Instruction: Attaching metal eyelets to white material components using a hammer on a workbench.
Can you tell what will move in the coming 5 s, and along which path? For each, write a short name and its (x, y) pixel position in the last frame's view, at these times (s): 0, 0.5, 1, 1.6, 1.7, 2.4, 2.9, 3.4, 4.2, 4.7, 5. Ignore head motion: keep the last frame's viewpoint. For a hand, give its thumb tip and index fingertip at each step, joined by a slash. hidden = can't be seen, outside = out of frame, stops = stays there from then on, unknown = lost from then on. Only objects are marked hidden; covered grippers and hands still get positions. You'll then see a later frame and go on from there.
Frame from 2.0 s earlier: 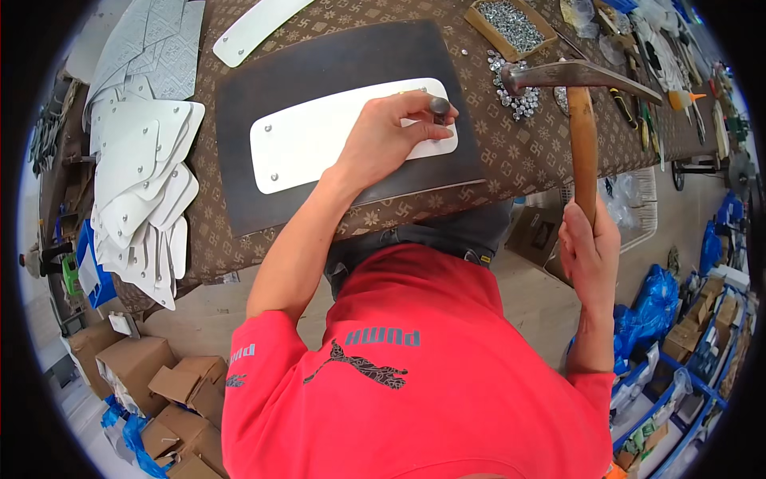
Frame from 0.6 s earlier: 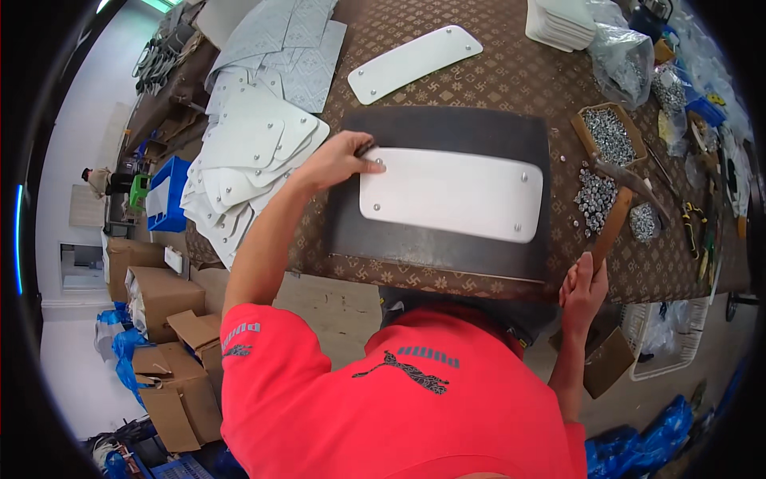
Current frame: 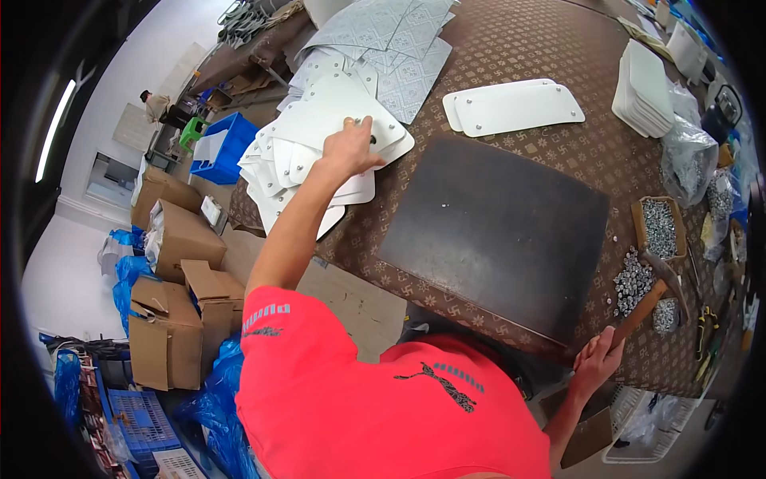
wooden-handled hammer: (646, 302) (647, 308) (649, 306) (545, 228) (531, 221) (516, 220) (546, 274) (645, 252) (616, 258) (668, 313) (620, 326)
metal punch: (371, 139) (339, 134) (545, 295) (421, 184) (421, 184) (401, 202) (417, 225) (516, 201) (559, 223) (546, 265) (549, 273)
white studded panel: (339, 117) (350, 122) (469, 240) (479, 239) stops
left hand: (381, 161)/(366, 127) (328, 132)/(331, 129) (536, 309)/(543, 290) (422, 192)/(425, 181) (423, 193)/(426, 182) (406, 217)/(409, 204) (411, 238)/(414, 230) (519, 208)/(520, 200) (552, 229)/(557, 223) (537, 273)/(544, 267) (537, 277)/(543, 271)
right hand: (613, 328)/(603, 337) (613, 328)/(604, 339) (617, 329)/(607, 341) (541, 288)/(542, 298) (532, 285)/(533, 295) (512, 290)/(515, 306) (484, 292)/(502, 295) (607, 323)/(595, 339) (603, 311)/(600, 330) (628, 371)/(614, 386) (581, 374)/(587, 382)

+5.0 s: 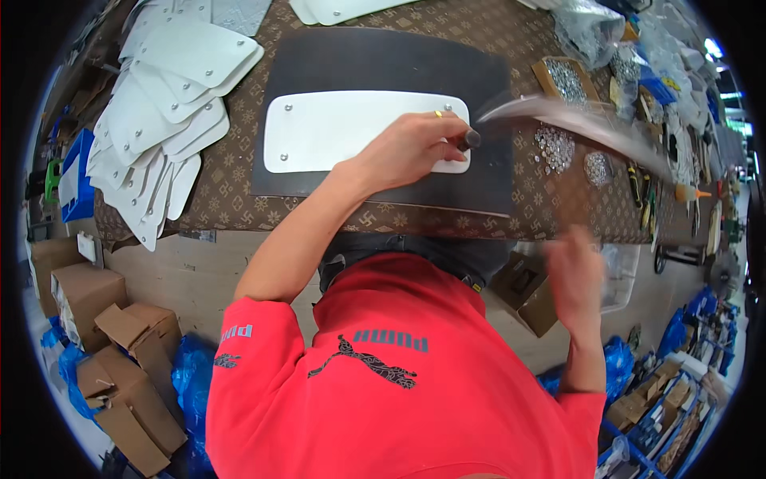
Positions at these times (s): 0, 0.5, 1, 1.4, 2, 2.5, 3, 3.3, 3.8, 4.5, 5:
wooden-handled hammer: (574, 180) (581, 151) (574, 143) (582, 155) (583, 153) (588, 152) (479, 94) hidden (455, 87) (426, 118) (648, 168)
metal punch: (468, 141) (337, 86) (307, 41) (231, 39) (333, 85) (462, 171) (305, 93) (314, 86) (290, 115) (311, 142) (477, 96)
white studded panel: (365, 129) (365, 129) (373, 80) outside stops
white studded panel: (194, 50) (194, 50) (194, 50) (194, 50) (224, 42) (379, 140) (391, 142) stops
left hand: (455, 150)/(460, 140) (362, 121)/(351, 77) (323, 69)/(313, 52) (244, 57)/(234, 28) (246, 58)/(252, 39) (461, 187)/(453, 176) (316, 100)/(315, 88) (319, 100)/(317, 88) (303, 124)/(301, 109) (315, 157)/(316, 142) (479, 105)/(484, 95)
right hand: (550, 241)/(559, 248) (559, 195)/(552, 215) (549, 181)/(542, 199) (553, 185)/(544, 201) (556, 177)/(550, 196) (559, 182)/(550, 200) (484, 166)/(481, 189) (732, 171)/(725, 192) (473, 177)/(477, 198) (459, 199)/(467, 205) (610, 230)/(591, 244)

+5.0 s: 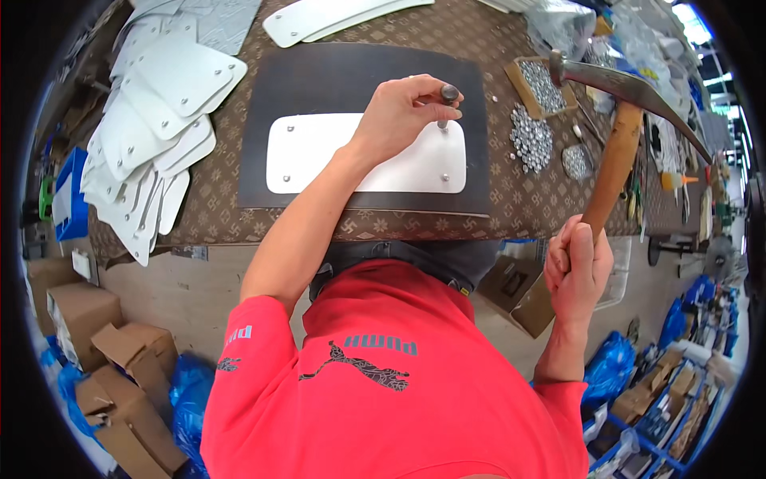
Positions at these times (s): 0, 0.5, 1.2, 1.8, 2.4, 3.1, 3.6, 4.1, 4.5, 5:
wooden-handled hammer: (618, 153) (521, 139) (714, 327) (555, 168) (545, 155) (550, 147) (558, 146) (547, 117) (449, 24) (408, 56)
metal punch: (446, 103) (456, 109) (466, 165) (330, 113) hidden hidden (433, 188) (258, 91) (294, 93) (289, 93)
white studded panel: (365, 152) (365, 152) (365, 152) (365, 152) (354, 15) (332, 8) stops
white studded panel: (182, 72) (182, 72) (182, 72) (182, 72) (182, 72) (170, 66) (341, 136) (362, 148) stops
left hand: (448, 112)/(453, 102) (457, 124)/(460, 114) (459, 174)/(470, 165) (346, 143)/(335, 101) (278, 24)/outside (187, 118)/(182, 94) (412, 181)/(420, 163) (270, 93)/(268, 84) (304, 103)/(300, 95) (299, 101)/(297, 94)
right hand: (584, 218)/(567, 235) (561, 209)/(558, 221) (660, 304)/(643, 303) (537, 210)/(530, 229) (520, 186)/(515, 193) (528, 179)/(522, 189) (532, 176)/(528, 192) (525, 158)/(522, 179) (463, 119)/(461, 136) (423, 133)/(433, 152)

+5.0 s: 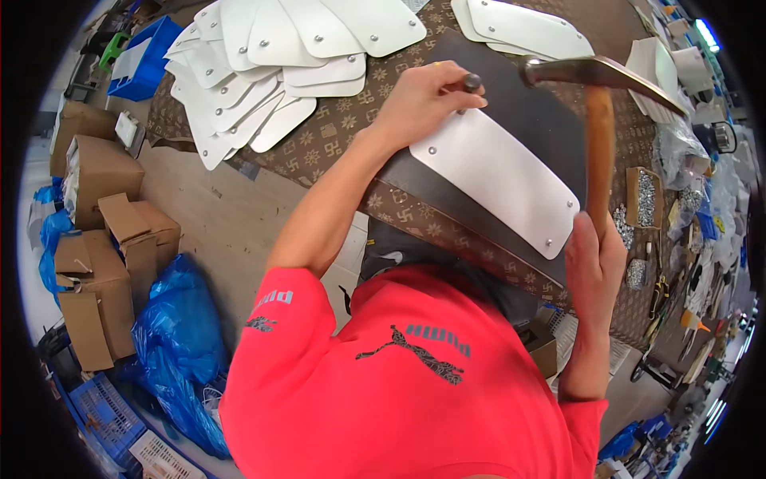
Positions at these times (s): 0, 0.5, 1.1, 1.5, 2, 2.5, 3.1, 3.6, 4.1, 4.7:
wooden-handled hammer: (600, 141) (721, 267) (665, 234) (659, 274) (631, 259) (658, 321) (633, 308) (631, 259) stops
metal punch: (469, 89) (445, 129) (530, 155) (585, 193) (591, 196) (567, 232) (552, 190) (441, 103) outside hidden
white studded panel: (499, 177) (499, 177) (499, 177) (499, 177) (499, 177) (499, 177) (499, 177) (488, 173) (535, 30) (535, 30)
white studded panel: (377, 22) (377, 22) (377, 22) (377, 22) (377, 22) (377, 22) (377, 22) (377, 22) (377, 22) outside
left hand: (476, 103)/(476, 95) (448, 147)/(448, 134) (536, 168)/(539, 157) (587, 205)/(590, 197) (586, 209)/(590, 200) (563, 242)/(573, 238) (565, 202)/(565, 194) (444, 123)/(456, 98) outside (350, 40)/(379, 24)
right hand: (577, 211)/(573, 227) (660, 289)/(637, 301) (623, 286)/(607, 295) (629, 312)/(612, 323) (601, 309)/(594, 314) (617, 362)/(607, 365) (595, 334)/(579, 344) (606, 274)/(592, 285) stops

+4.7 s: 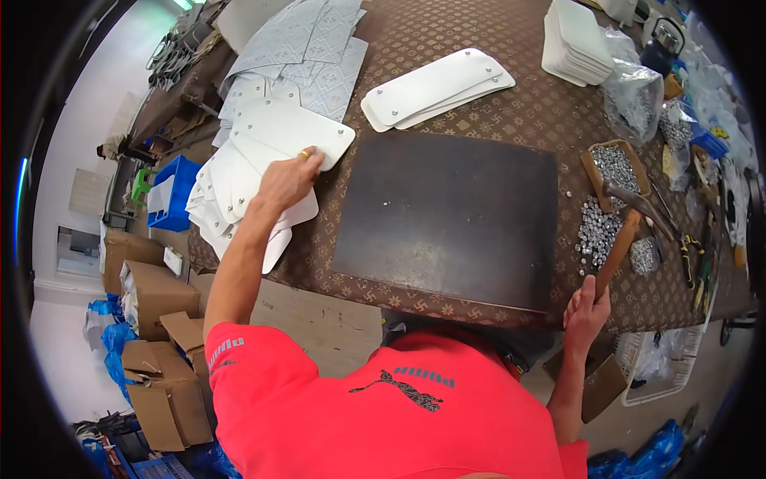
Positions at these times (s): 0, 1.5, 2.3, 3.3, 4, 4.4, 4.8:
wooden-handled hammer: (621, 245) (555, 128) (466, 193) (638, 241) (612, 258) (697, 306) (605, 281)
metal punch: hidden (380, 171) (363, 214) (508, 192) (517, 206) (514, 252) (513, 244)
white studded panel: (297, 132) (438, 226) stops
left hand: (302, 173)/(316, 151) (390, 178)/(389, 170) (370, 221)/(372, 210) (514, 199)/(519, 188) (523, 220)/(529, 209) (512, 261)/(523, 254) (514, 259)/(519, 247)
right hand: (593, 275)/(587, 291) (517, 241)/(515, 252) (480, 271)/(487, 286) (601, 309)/(591, 322) (590, 316)/(586, 328) (635, 368)/(624, 371) (581, 342)/(577, 360)

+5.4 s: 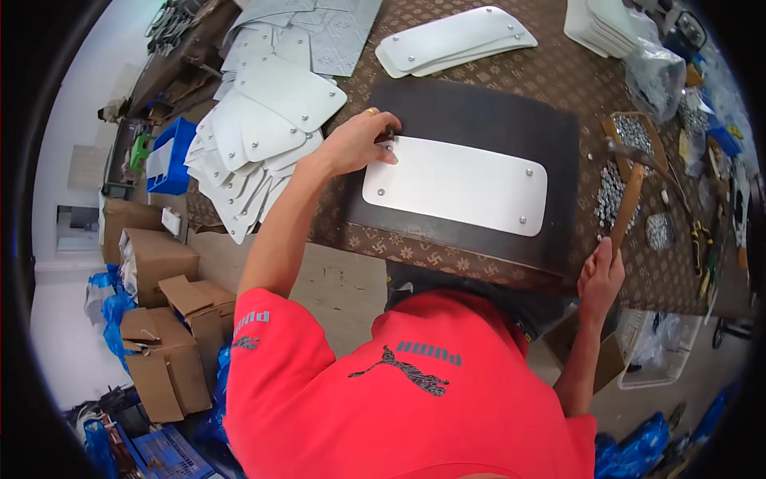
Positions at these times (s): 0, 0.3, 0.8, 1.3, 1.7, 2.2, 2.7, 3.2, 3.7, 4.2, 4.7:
wooden-handled hammer: (628, 204) (627, 207) (631, 210) (635, 210) (641, 221) (539, 143) (466, 128) (661, 180) (577, 144) (733, 237) (641, 218)
metal punch: (385, 135) (354, 46) (369, 78) (389, 119) (407, 159) (377, 140) (380, 133) (368, 181) (409, 153) (531, 153) (533, 162)
white studded panel: (455, 184) (448, 62) (449, 48) stops
white studded panel: (291, 92) (291, 92) (287, 93) (412, 161) (450, 187) stops
left hand: (390, 156)/(392, 130) (374, 67)/(366, 48) (314, 133)/(307, 116) (485, 187)/(485, 176) (420, 176)/(420, 158) (386, 148)/(384, 138) (386, 151)/(385, 142) (376, 194)/(377, 183) (421, 165)/(423, 154) (531, 164)/(536, 156) (529, 175)/(537, 167)
right hand: (609, 238)/(598, 256) (605, 244)/(594, 261) (609, 243)/(598, 261) (610, 244)/(599, 261) (614, 250)/(602, 269) (544, 225)/(546, 234) (484, 208)/(496, 229) (560, 247)/(550, 257) (551, 248)/(549, 261) (685, 306)/(660, 309) (613, 285)/(605, 306)

